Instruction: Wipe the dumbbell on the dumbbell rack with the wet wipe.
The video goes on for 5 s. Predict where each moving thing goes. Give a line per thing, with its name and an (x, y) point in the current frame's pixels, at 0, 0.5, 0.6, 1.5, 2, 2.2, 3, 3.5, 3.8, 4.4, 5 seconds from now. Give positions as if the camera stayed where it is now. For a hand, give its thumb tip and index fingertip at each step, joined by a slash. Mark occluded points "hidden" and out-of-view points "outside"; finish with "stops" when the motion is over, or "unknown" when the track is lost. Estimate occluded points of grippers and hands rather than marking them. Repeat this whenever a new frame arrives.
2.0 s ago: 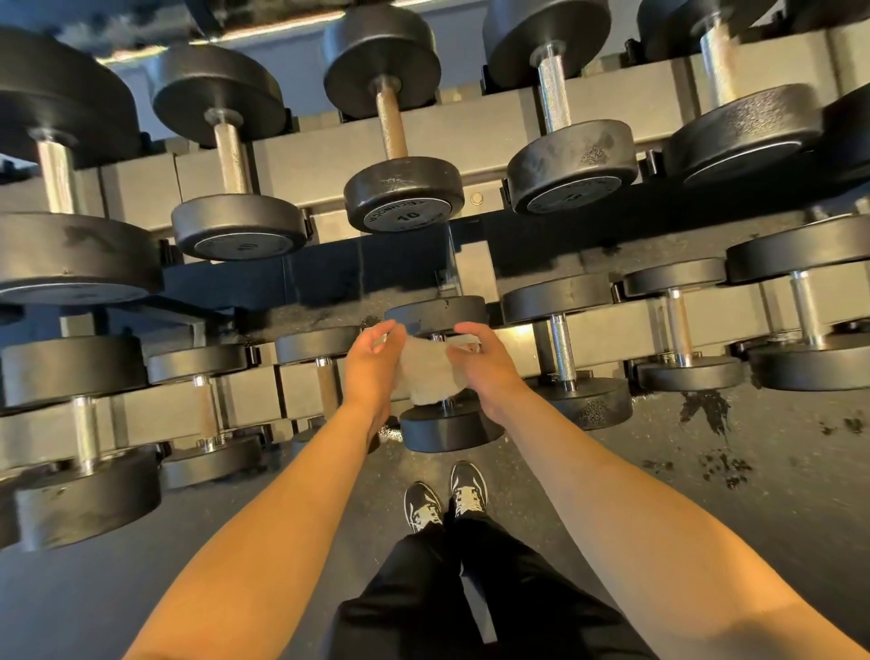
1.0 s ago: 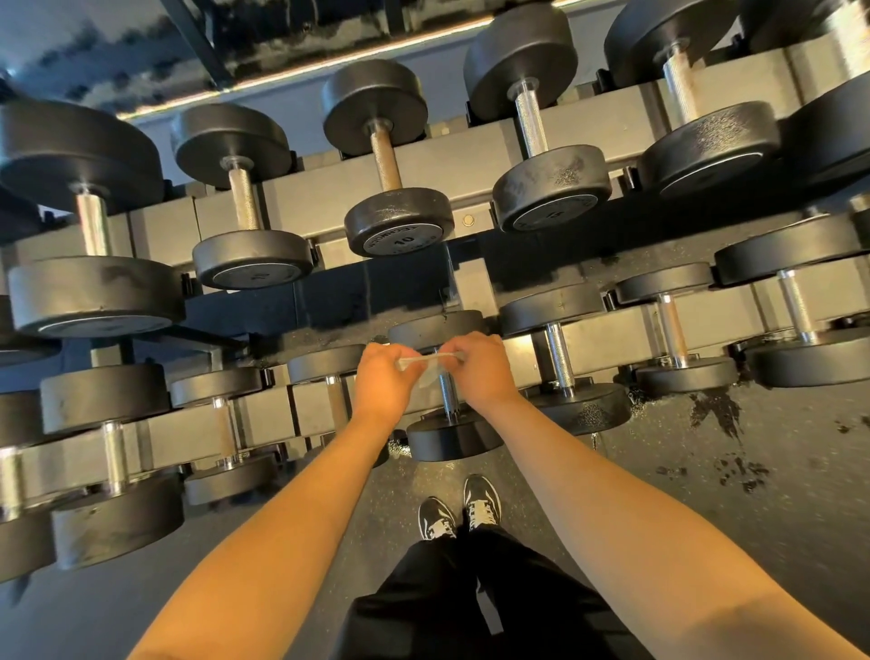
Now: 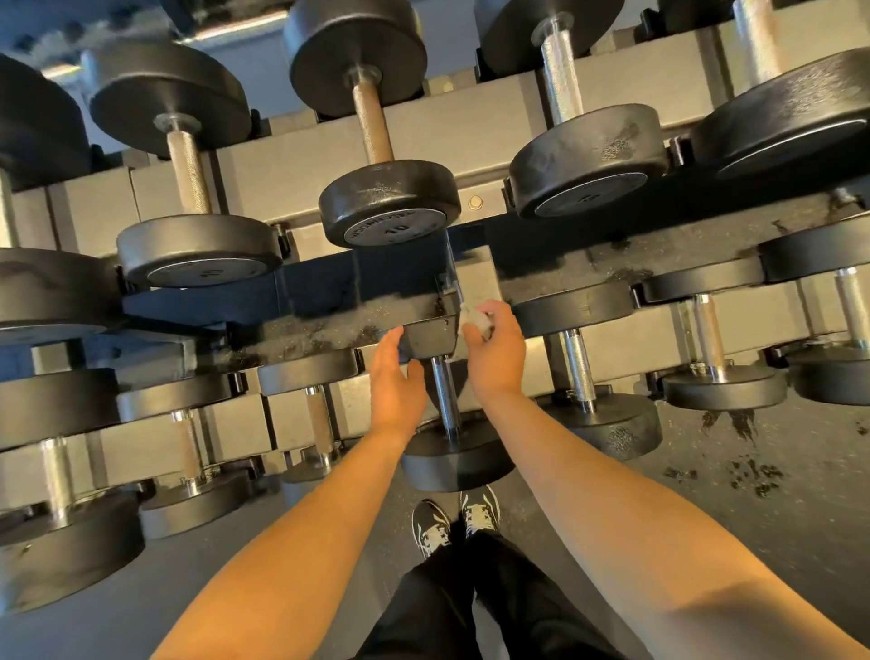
white wet wipe: (476, 321) (406, 325) (406, 331) (408, 379) (437, 374) (443, 400) (449, 414) (442, 409) (454, 400) (446, 381) (451, 386)
left hand: (410, 363)/(403, 330) (393, 348)/(392, 325) (432, 346)/(416, 308) (408, 376)/(395, 368) (441, 376)/(443, 383) (447, 407)/(443, 416) (450, 422)/(453, 426) (441, 407)/(444, 416) (461, 414)/(448, 382) (433, 418)/(437, 394) (430, 416)/(433, 390)
right hand: (469, 326)/(473, 308) (404, 336)/(393, 325) (427, 329)/(413, 316) (460, 372)/(459, 385) (461, 411)/(446, 409) (463, 412)/(449, 409) (476, 409)/(463, 402) (456, 407)/(467, 395) (468, 395)/(463, 392) (447, 367)/(431, 378) (448, 372)/(433, 389)

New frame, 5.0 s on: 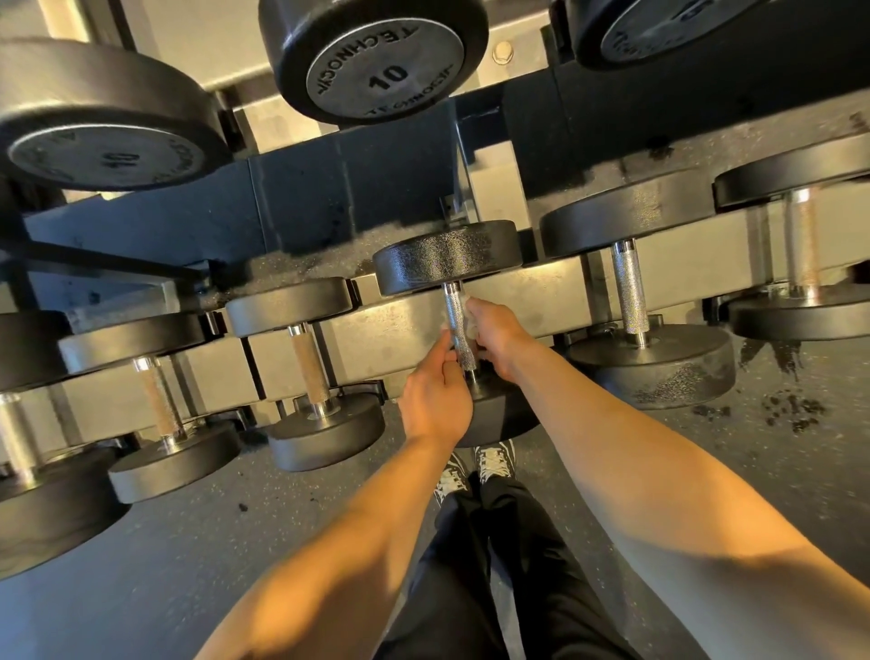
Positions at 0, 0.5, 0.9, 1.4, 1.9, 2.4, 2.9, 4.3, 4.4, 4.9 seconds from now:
white wet wipe: (469, 321) (471, 364) (466, 361) (458, 357) (449, 320) (444, 320) (456, 375) (455, 367) (442, 373) (214, 262)
left hand: (444, 358)/(447, 326) (425, 366)/(431, 337) (419, 370)/(430, 340) (447, 356)/(458, 348) (452, 320)/(455, 316) (443, 308)/(457, 296) (453, 373)/(465, 369) (443, 368)/(446, 360) (431, 368)/(439, 365) (226, 266)/(189, 218)
right hand: (464, 303)/(447, 325) (471, 361)/(478, 368) (461, 378)/(485, 366) (450, 365)/(444, 370) (489, 354)/(475, 336) (494, 348)/(477, 346) (498, 355)/(475, 347) (482, 354)/(465, 343) (462, 351)/(448, 341) (233, 236)/(217, 224)

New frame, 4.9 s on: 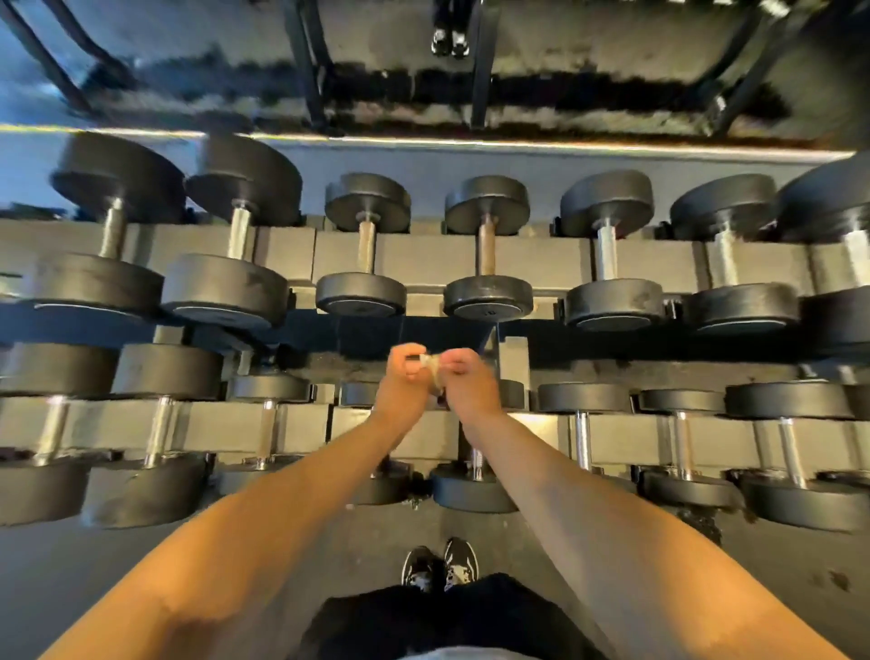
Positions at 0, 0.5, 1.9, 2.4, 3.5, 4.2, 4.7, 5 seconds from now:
white wet wipe: (431, 370) (357, 278) (367, 233) (347, 224) (360, 266) (359, 225) (357, 222) (369, 231)
left hand: (435, 373)/(428, 354) (358, 274)/(360, 268) (364, 217)/(361, 225) (353, 225)/(350, 232) (357, 267)/(357, 269) (344, 250)/(354, 234) (342, 251)/(354, 238) (344, 249)/(358, 241)
right hand: (443, 365)/(436, 358) (382, 284)/(365, 279) (369, 250)/(371, 236) (368, 250)/(370, 237) (381, 263)/(370, 237) (366, 219)/(369, 210) (350, 213)/(365, 217) (374, 222)/(372, 224)

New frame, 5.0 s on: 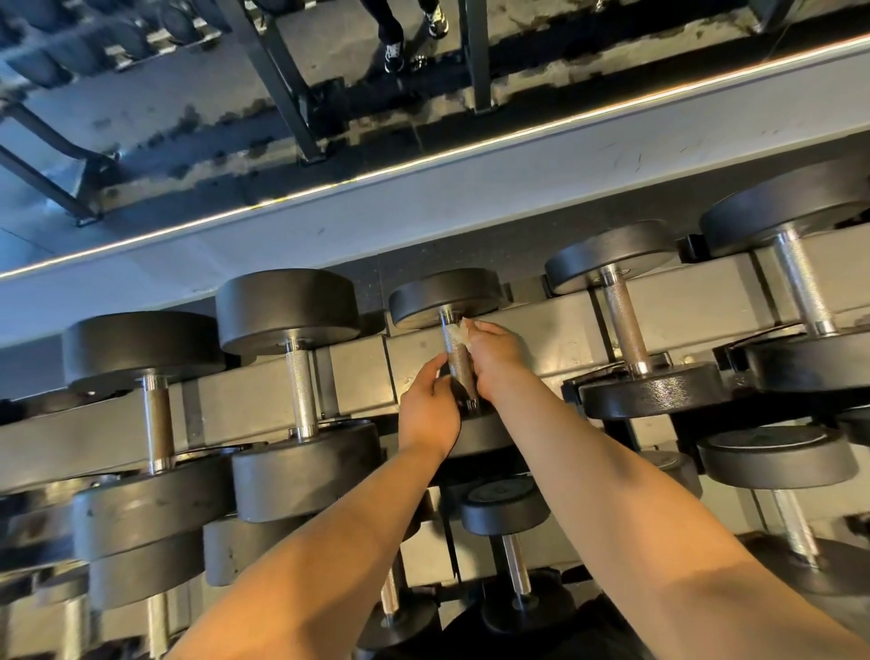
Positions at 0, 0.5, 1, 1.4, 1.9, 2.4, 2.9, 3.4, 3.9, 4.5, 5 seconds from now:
white wet wipe: (459, 333) (466, 369) (465, 392) (532, 338) (539, 337) (474, 331) (464, 345) (442, 352) (384, 342) hidden hidden
left hand: (445, 381)/(453, 356) (434, 385)/(442, 359) (442, 378)/(455, 357) (483, 370)/(496, 344) (469, 350)/(493, 332) (405, 379)/(418, 359) (441, 357)/(453, 345) (432, 360)/(441, 342) (393, 347)/(392, 348) (436, 390)/(455, 379) (447, 401)/(476, 397)
right hand: (465, 322)/(460, 323) (478, 375)/(463, 374) (468, 402)/(485, 397) (544, 352)/(546, 346) (535, 349)/(545, 334) (485, 338)/(469, 321) (467, 334)/(463, 346) (460, 340)/(462, 357) (462, 361)/(463, 354) (458, 365)/(459, 364) (486, 366)/(473, 362)

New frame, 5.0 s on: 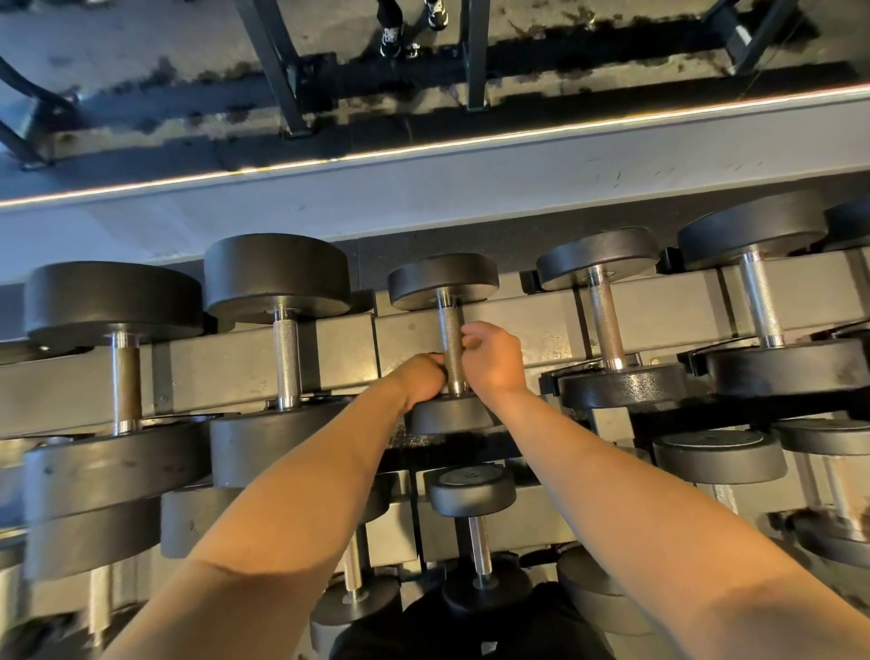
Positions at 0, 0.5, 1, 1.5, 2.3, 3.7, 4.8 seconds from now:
white wet wipe: hidden (440, 375) (454, 370) (459, 308) hidden outside outside
left hand: (434, 382)/(461, 381) (431, 375)/(436, 377) (452, 389)/(455, 385) (452, 306)/(449, 312) (450, 378)/(440, 390) outside outside
right hand: (476, 351)/(463, 346) (482, 363)/(464, 343) (477, 359)/(466, 343) (484, 353)/(471, 338) (460, 368)/(439, 367) outside outside

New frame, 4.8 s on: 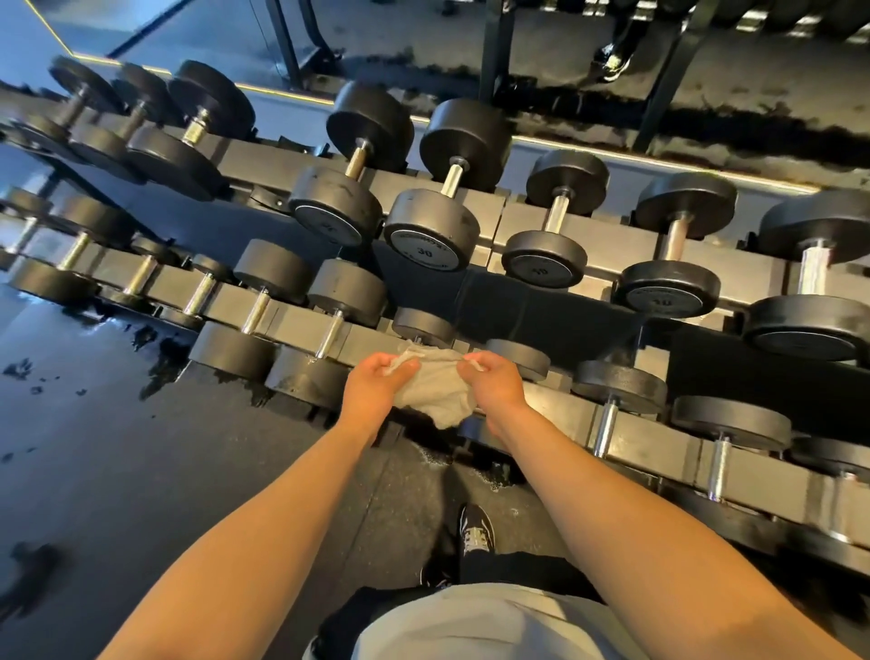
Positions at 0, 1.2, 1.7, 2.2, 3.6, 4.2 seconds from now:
white wet wipe: (435, 385) (432, 332) (439, 324) (457, 321) (498, 321) (511, 332)
left hand: (415, 361)/(408, 367) (437, 311)/(431, 313) (405, 307)/(408, 315) (421, 308)/(407, 291) (477, 314)/(484, 314) (486, 331)/(502, 335)
right hand: (460, 362)/(459, 360) (468, 294)/(445, 311) (455, 308)/(451, 289) (486, 299)/(483, 272) (508, 315)/(507, 312) (513, 319)/(512, 314)

